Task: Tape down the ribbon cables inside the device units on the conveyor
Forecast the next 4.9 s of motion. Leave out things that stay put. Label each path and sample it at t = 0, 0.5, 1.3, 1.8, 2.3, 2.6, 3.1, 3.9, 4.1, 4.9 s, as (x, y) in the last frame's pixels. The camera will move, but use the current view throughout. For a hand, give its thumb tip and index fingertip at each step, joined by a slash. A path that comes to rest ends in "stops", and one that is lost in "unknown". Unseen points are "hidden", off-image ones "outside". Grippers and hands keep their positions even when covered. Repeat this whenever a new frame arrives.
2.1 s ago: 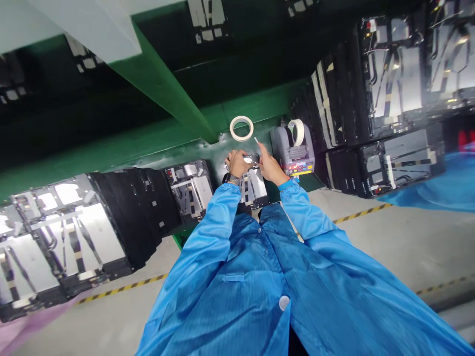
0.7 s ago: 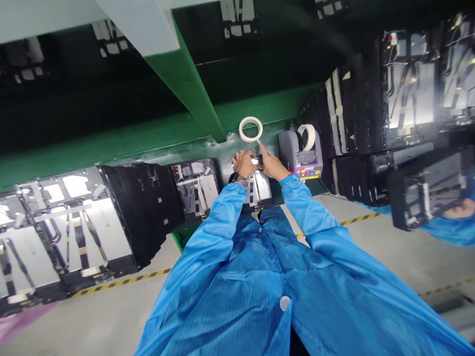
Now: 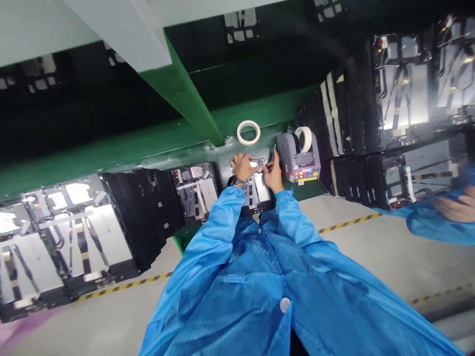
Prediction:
thin pick tool: (275, 149) (274, 149) (245, 161) (236, 162) (235, 163) (246, 177) stops
left hand: (260, 167)/(253, 161) (258, 167)/(251, 157) (240, 182)/(235, 172) (239, 177)/(237, 174) (239, 176)/(236, 175) (240, 176)/(234, 173) (240, 177)/(238, 171) (240, 176)/(241, 170) stops
right hand: (264, 166)/(275, 148) (265, 168)/(276, 151) (250, 178)/(245, 161) (245, 173)/(235, 163) (245, 173)/(234, 164) (246, 181)/(245, 172) (245, 185)/(243, 176) (247, 179)/(244, 175) (247, 177)/(244, 175) (251, 182)/(241, 174)

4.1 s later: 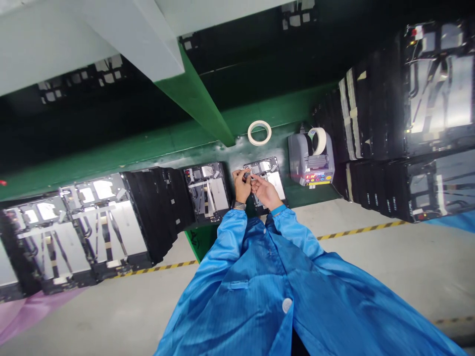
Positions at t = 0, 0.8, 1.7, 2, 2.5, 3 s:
open device unit with silver plate: (265, 183) (265, 183) (266, 183) (268, 188) (202, 193) (204, 199)
left hand: (249, 176)/(251, 170) (250, 174)/(251, 170) (252, 186)/(245, 178) (258, 195)/(250, 186) (196, 194)/(184, 190) (200, 200)/(186, 195)
right hand: (256, 177)/(253, 175) (260, 183)/(250, 174) (279, 193)/(283, 182) (279, 199)/(280, 190) (220, 207)/(219, 193) (223, 211)/(222, 195)

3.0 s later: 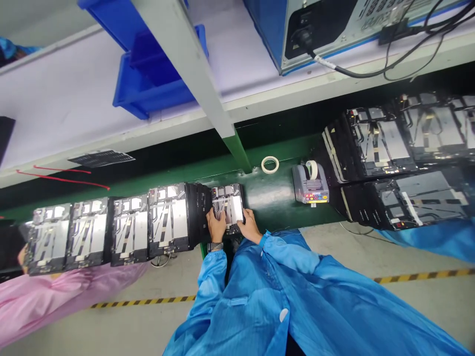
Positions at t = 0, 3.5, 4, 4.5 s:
stack of black and silver device units: (412, 201) hidden (283, 205) (290, 207)

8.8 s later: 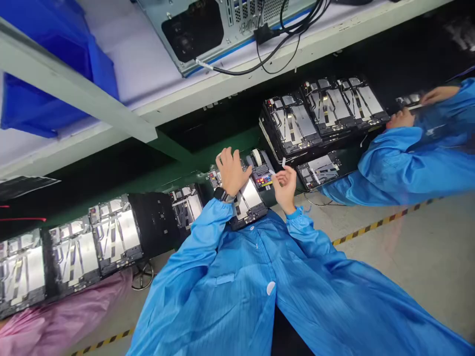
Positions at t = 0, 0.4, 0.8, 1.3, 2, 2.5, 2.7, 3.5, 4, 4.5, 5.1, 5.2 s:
thin pick tool: (275, 174) (240, 138) (229, 139) (237, 131) (226, 149) (226, 145) (225, 146) (230, 166) (198, 170) (202, 170) (218, 184) (218, 185)
small strip of white tape: (284, 162) (240, 152) (237, 155) (239, 152) (234, 167) (233, 167) (233, 167) (228, 172) hidden hidden hidden hidden
left hand: (246, 168)/(237, 154) (238, 169)/(234, 159) (237, 170)/(234, 159) (236, 169)/(233, 159) (236, 169)/(233, 160) (237, 169)/(233, 160) (237, 169)/(234, 160) (211, 168)/(209, 161) (214, 186)/(208, 179) (215, 183)/(210, 178) (214, 183)/(207, 173) (214, 183)/(207, 173)
right hand: (274, 178)/(283, 168) (240, 163)/(241, 141) (240, 167)/(231, 141) (241, 160)/(235, 138) (242, 168)/(229, 153) (239, 171)/(228, 149) (239, 172)/(227, 150) (236, 179)/(229, 164) (218, 178)/(201, 170) (218, 178)/(203, 172) (221, 189)/(217, 184) (221, 188)/(216, 184)

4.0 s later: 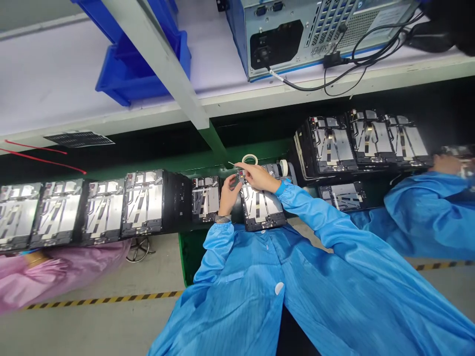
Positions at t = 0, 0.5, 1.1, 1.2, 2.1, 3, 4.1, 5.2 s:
thin pick tool: (233, 164) (236, 165) (249, 183) (248, 183) (248, 182) (247, 180) (242, 178) (243, 177)
right hand: (249, 177)/(236, 165) (248, 176)/(237, 167) (252, 187)/(247, 182) (252, 187)/(247, 182) (253, 183)/(246, 181) (254, 185)/(249, 183) (250, 179)/(242, 178) (246, 176)/(241, 175)

